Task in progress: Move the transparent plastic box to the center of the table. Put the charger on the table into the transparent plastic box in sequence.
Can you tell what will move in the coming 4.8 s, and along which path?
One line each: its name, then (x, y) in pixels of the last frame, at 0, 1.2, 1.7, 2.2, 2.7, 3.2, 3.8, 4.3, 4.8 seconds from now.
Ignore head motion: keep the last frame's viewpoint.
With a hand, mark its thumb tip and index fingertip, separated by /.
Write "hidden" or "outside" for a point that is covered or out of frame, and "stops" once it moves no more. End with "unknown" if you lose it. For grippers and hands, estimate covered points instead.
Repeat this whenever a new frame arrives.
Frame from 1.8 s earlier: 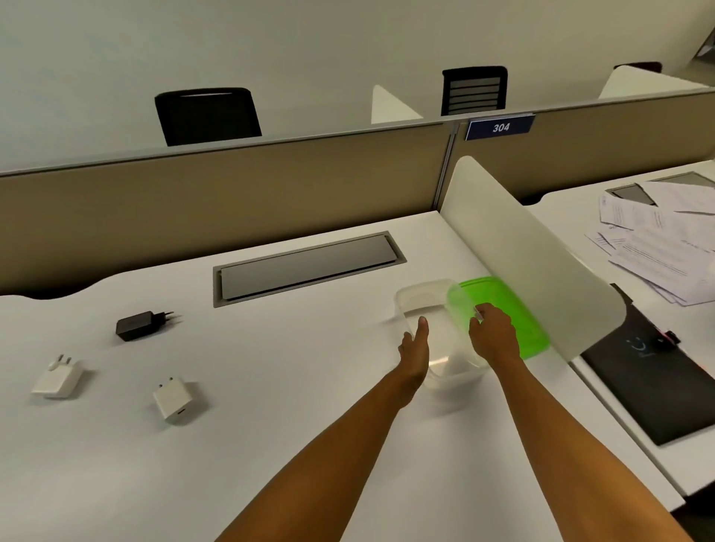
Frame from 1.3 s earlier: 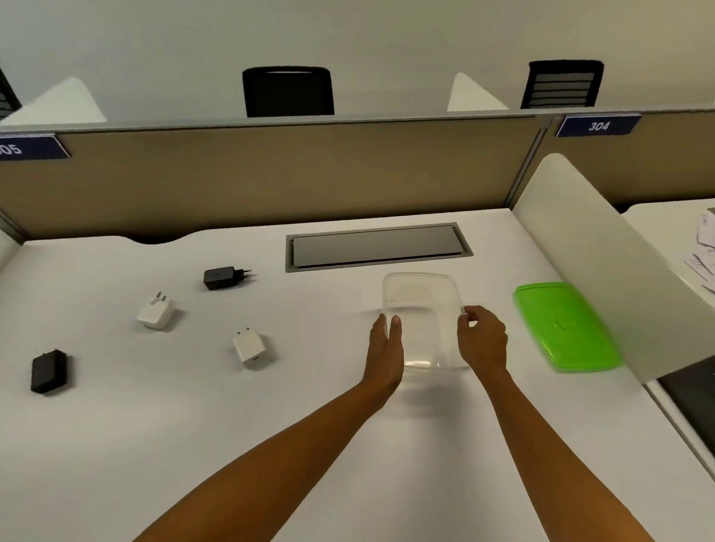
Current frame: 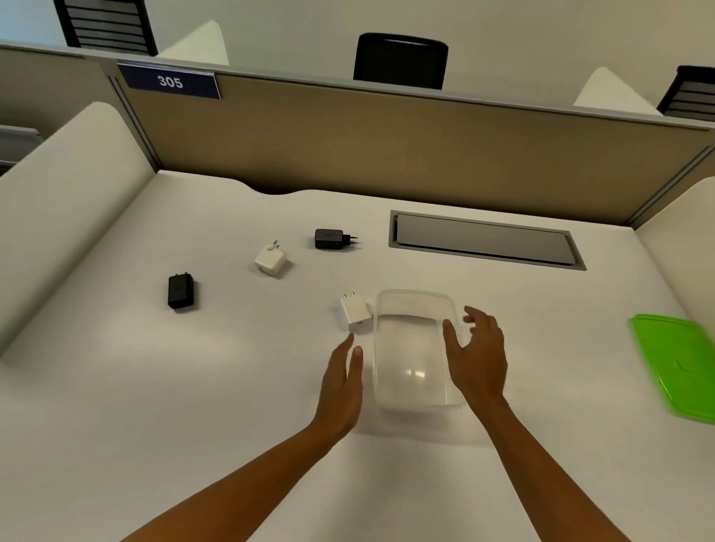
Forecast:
white two-pin charger: (355, 311) (380, 285) (406, 373) (401, 383) (394, 374) stops
black charger with label: (332, 239) (332, 239) (332, 239) (332, 239) (332, 239) (332, 239) (321, 246) (377, 266) (390, 343)
left hand: (356, 349)/(352, 334) (315, 346)/(296, 321) (315, 347)/(296, 322) (315, 347)/(296, 323) (309, 345)/(293, 319) (288, 313)/(270, 291) stops
right hand: (447, 321)/(465, 310) (366, 295)/(391, 277) (398, 389)/(407, 359) (401, 405)/(397, 365) (368, 367)/(378, 325) (330, 256)/(334, 236) (321, 253)/(325, 238) (374, 259)/(377, 252) (397, 357)/(395, 330)

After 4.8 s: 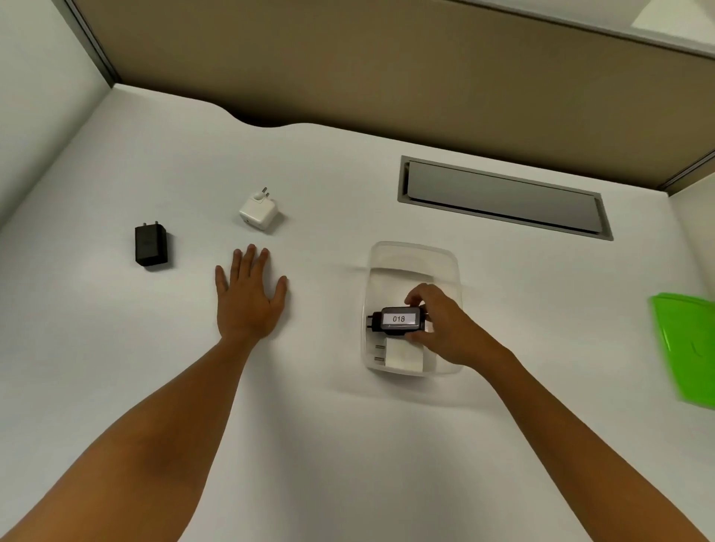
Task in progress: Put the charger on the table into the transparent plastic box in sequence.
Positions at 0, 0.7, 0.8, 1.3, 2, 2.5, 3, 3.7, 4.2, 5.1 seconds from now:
white three-pin charger: (258, 211) (258, 211) (258, 211) (259, 218) (338, 223) (414, 294) (406, 299) (410, 304) stops
plain black charger: (151, 244) (151, 244) (151, 244) (151, 244) (151, 244) (151, 244) (151, 244) (151, 244) (149, 244) (405, 248)
left hand: (280, 279)/(260, 253) (278, 278)/(259, 252) (277, 277)/(259, 251) (278, 274)/(259, 248) (281, 278)/(263, 250) (279, 278)/(261, 252) (278, 279)/(260, 252) (247, 272)/(233, 253) (115, 264)/(164, 226) (407, 265)/(403, 240)
right hand: (405, 336)/(405, 305) (365, 252)/(355, 245) (327, 232)/(321, 224) (216, 191)/(277, 185) (330, 242)/(328, 208) (416, 312)/(400, 279) (427, 313)/(398, 279) (448, 286)/(447, 266) (466, 306)/(469, 293) (466, 314)/(457, 313)

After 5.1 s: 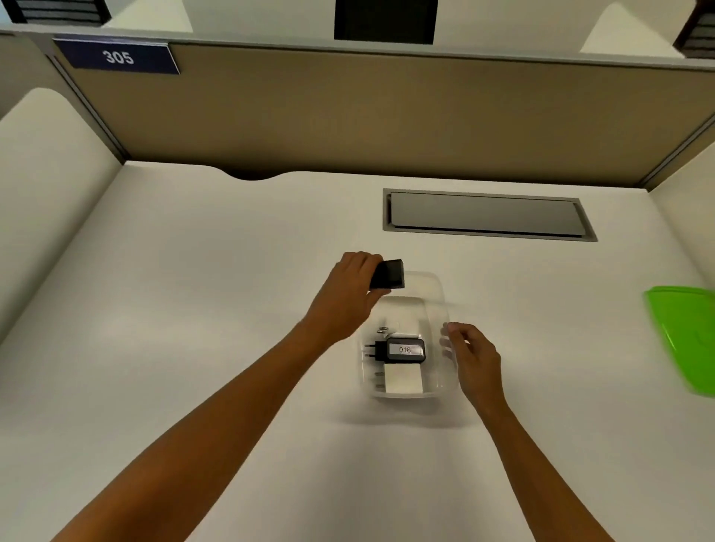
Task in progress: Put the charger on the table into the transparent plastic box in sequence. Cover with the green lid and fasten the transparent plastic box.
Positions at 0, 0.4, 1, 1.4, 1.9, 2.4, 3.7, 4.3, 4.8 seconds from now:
green lid: (687, 338) (687, 338) (687, 338) (687, 338) (659, 341) (577, 319) (391, 324) stops
plain black charger: (385, 274) (410, 298) (412, 303) (406, 302) (406, 302) (406, 302) hidden hidden hidden
left hand: (388, 289)/(382, 266) (396, 310)/(402, 287) (404, 297)/(412, 291) (463, 321)/(469, 313) (473, 330)/(482, 326) (451, 328)/(459, 322) (366, 347)/(347, 336) (360, 290)/(350, 297) (360, 269)/(362, 273)
right hand: (452, 329)/(445, 328) (450, 329)/(445, 327) (491, 337)/(484, 336) (618, 345)/(635, 333) (650, 354)/(658, 344) (607, 320)/(607, 308) (443, 346)/(451, 328) (433, 296)/(444, 291) (426, 263)/(430, 284)

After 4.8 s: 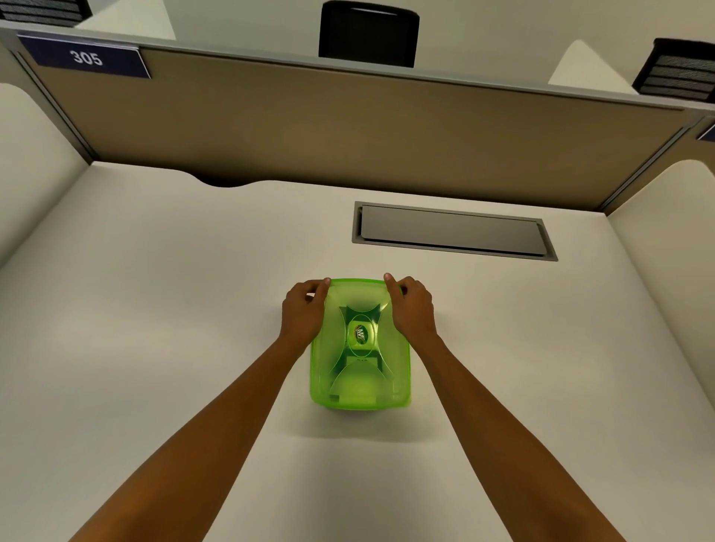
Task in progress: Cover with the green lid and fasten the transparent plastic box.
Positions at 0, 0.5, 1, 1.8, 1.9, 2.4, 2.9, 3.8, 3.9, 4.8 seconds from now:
transparent plastic box: (360, 346) (360, 347) (362, 349) (374, 357) (375, 356) (371, 353) (369, 357) (373, 350) (372, 336) (367, 265)
green lid: (360, 342) (360, 342) (362, 345) (376, 358) (378, 356) (375, 351) (374, 353) (376, 347) (375, 331) (369, 253)
left hand: (323, 280)/(326, 284) (325, 278)/(324, 287) (324, 280)/(323, 288) (298, 351)/(304, 373) (301, 322)/(308, 350) (316, 297)/(313, 336) (349, 321)/(355, 302) (345, 317)/(321, 313) (331, 304)/(319, 302) (312, 238)/(321, 254)
right hand: (389, 276)/(393, 298) (399, 277)/(405, 301) (402, 276)/(404, 302) (446, 325)/(430, 341) (442, 319)/(428, 332) (434, 312)/(428, 335) (390, 329)/(402, 302) (425, 330)/(426, 330) (437, 319)/(427, 317) (427, 252)/(413, 257)

